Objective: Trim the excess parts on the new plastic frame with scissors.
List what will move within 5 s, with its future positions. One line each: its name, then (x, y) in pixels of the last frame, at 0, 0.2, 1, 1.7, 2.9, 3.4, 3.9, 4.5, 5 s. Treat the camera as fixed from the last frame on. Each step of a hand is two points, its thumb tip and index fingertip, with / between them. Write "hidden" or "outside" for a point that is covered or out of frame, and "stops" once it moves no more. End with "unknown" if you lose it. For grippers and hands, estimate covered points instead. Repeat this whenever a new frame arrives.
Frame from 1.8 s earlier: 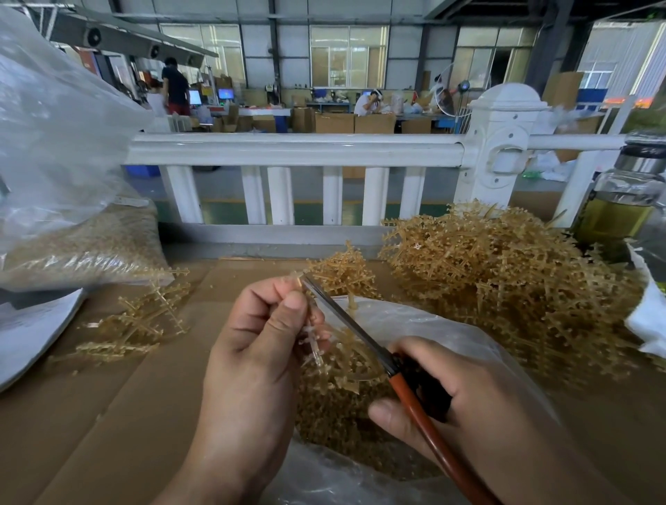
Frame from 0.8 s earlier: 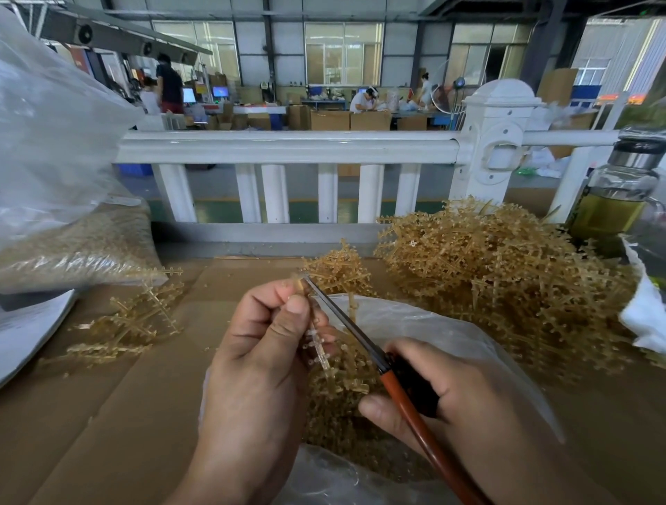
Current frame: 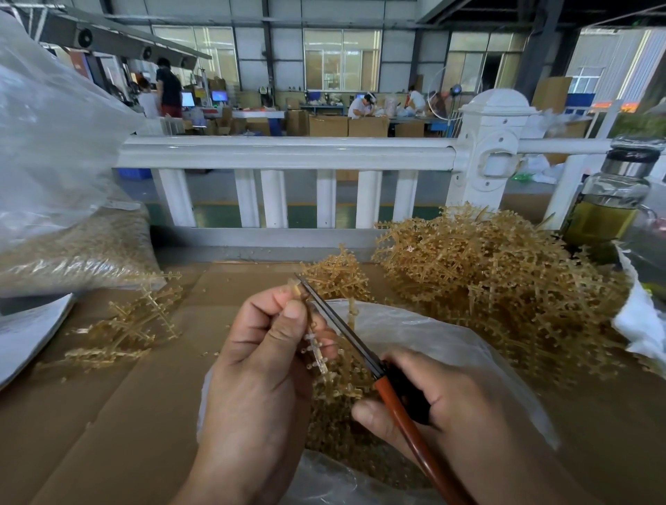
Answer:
red-handled scissors: (383, 379) (381, 379) (462, 324) (449, 324) (453, 340) (406, 350) (383, 385) stops
amber branched plastic frame: (324, 359) (324, 359) (362, 409) (364, 386) (323, 329) (235, 290) (211, 284) stops
left hand: (300, 304)/(310, 302) (304, 303)/(308, 303) (389, 383)/(396, 377) (365, 362)/(378, 337) unknown
right hand: (361, 417)/(363, 366) (361, 426)/(361, 358) (402, 371)/(401, 306) (400, 378)/(394, 323) (399, 354)/(399, 320) (382, 398)/(378, 328) (364, 445)/(361, 356) (349, 428)/(362, 340) (351, 428)/(362, 343)

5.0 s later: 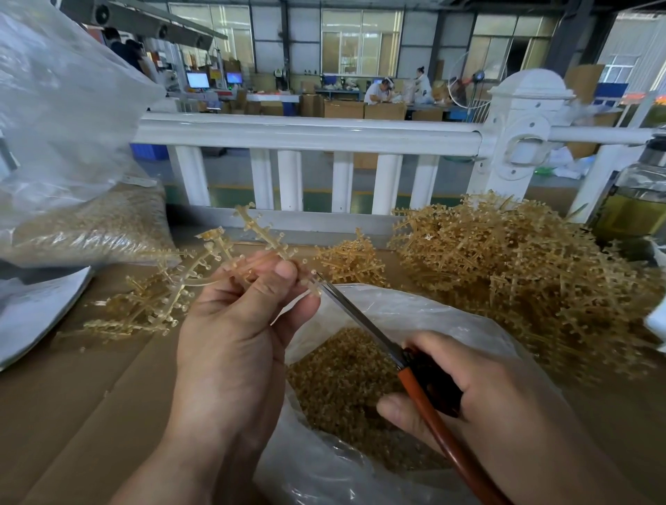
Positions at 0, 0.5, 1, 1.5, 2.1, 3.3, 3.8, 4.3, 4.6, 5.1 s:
amber branched plastic frame: (235, 262) (241, 262) (241, 262) (239, 263) (245, 265) (267, 272) stops
left hand: (291, 267)/(278, 257) (297, 267)/(288, 260) (299, 268)/(290, 261) (296, 269)/(290, 261) (299, 272)/(290, 265) (323, 282)/(312, 270) stops
right hand: (374, 414)/(384, 328) (384, 415)/(388, 324) (387, 406)/(395, 349) (385, 407)/(397, 350) (387, 405)/(408, 368) (387, 395)/(413, 359) (383, 396)/(404, 361) (382, 397)/(399, 345) (387, 396)/(406, 359) (386, 395)/(399, 360)

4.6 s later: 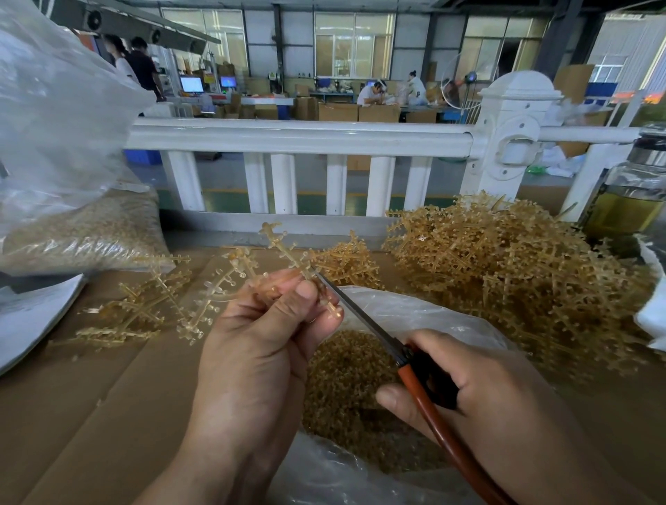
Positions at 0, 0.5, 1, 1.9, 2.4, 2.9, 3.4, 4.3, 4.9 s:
amber branched plastic frame: (258, 277) (256, 276) (250, 283) (276, 286) (273, 287) (272, 286) (271, 286) (277, 284) (277, 284)
left hand: (313, 286)/(302, 276) (310, 287)/(303, 277) (289, 274)/(288, 275) (320, 291)/(314, 284) (319, 288)/(312, 278) (318, 286)/(315, 279) (317, 287)/(315, 282) (323, 290)/(320, 287) (323, 292)/(318, 286)
right hand: (376, 399)/(397, 360) (375, 398)/(390, 362) (372, 400)/(391, 361) (379, 415)/(381, 343) (370, 407)/(383, 345) (373, 406)/(385, 354) (378, 405)/(393, 362) (380, 401)/(388, 351) (379, 401)/(392, 357)

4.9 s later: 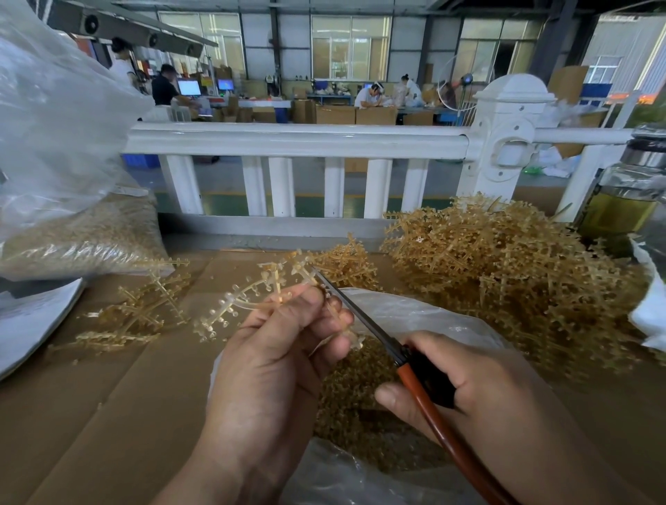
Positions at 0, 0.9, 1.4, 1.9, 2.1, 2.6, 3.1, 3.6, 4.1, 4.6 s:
red-handled scissors: (405, 364) (408, 362) (411, 362) (400, 371) (390, 373) (391, 373) (388, 374) (387, 372) (394, 373) (399, 353)
amber branched plastic frame: (278, 287) (289, 288) (291, 288) (267, 283) (262, 284) (265, 285) (262, 284) (267, 287) (274, 290) (275, 290)
left hand: (324, 295)/(318, 289) (338, 307)/(334, 308) (339, 305)/(337, 305) (310, 287)/(299, 287) (303, 287)/(292, 290) (300, 282)/(290, 287) (299, 282)/(292, 286) (307, 288)/(300, 293) (312, 290)/(305, 300) (314, 291)/(309, 300)
right hand: (379, 402)/(392, 359) (384, 401)/(389, 351) (388, 398)/(400, 362) (374, 406)/(391, 356) (363, 412)/(377, 360) (365, 408)/(384, 374) (360, 415)/(369, 337) (368, 421)/(369, 338) (378, 418)/(374, 355) (373, 390)/(375, 351)

